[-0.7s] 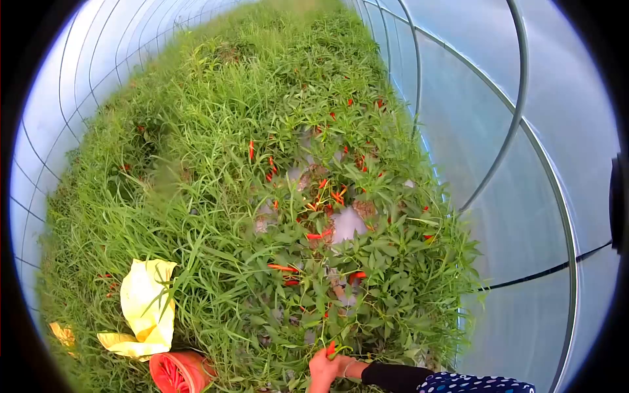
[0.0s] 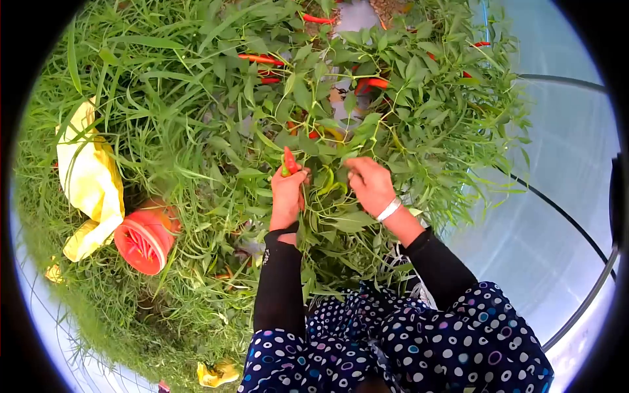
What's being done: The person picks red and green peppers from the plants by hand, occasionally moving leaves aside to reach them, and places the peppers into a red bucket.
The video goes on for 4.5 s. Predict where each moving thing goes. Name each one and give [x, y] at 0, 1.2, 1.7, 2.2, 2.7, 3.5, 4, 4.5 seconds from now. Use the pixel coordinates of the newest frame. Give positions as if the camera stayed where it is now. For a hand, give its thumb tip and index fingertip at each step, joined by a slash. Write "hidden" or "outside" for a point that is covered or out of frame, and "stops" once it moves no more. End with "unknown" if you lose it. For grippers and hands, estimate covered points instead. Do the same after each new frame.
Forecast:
bunch of red peppers: [290, 163] [303, 182] [301, 187] [301, 189] [301, 186] [300, 188] [280, 156] [386, 132]
long red pepper: hidden [373, 181] [361, 95] [372, 103] [414, 129] [389, 118] hidden hidden
long red pepper: [377, 84] [377, 84] [377, 84] [378, 83] [427, 110] [408, 123] hidden hidden
leafy pepper plant: [319, 138] [319, 138] [319, 138] [319, 138] [319, 138] [319, 138] [351, 117] [355, 118]
left hand: [303, 170]/[300, 166] [313, 181]/[308, 178] [310, 191]/[313, 175] [307, 192]/[315, 177] [304, 187]/[312, 173] [303, 189]/[309, 174] [290, 151]/[282, 149] [394, 141]/[391, 133]
right hand: [354, 176]/[347, 162] [385, 167]/[379, 171] [386, 74]/[384, 80] [394, 79]/[391, 87] [434, 80]/[420, 75] [396, 95]/[408, 76] [374, 151]/[376, 136] [365, 168]/[363, 156]

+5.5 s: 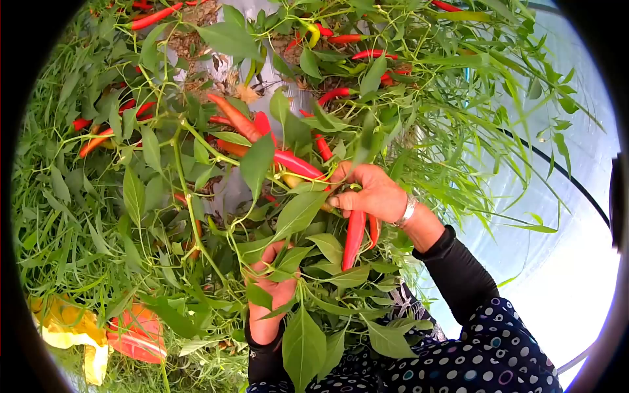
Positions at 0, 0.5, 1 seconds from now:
bunch of red peppers: [299, 241] [288, 255] [307, 256]
long red pepper: [354, 239] [351, 291] hidden
long red pepper: [374, 229] [373, 279] hidden
thick red pepper: [297, 164] [405, 257] [340, 325]
leafy pepper plant: [236, 192] [244, 201] [248, 210]
left hand: [294, 262]/[291, 243] [297, 270]/[290, 251] [321, 267]/[314, 253]
right hand: [333, 202]/[332, 189] [355, 263]/[362, 253] [328, 306]/[326, 292]

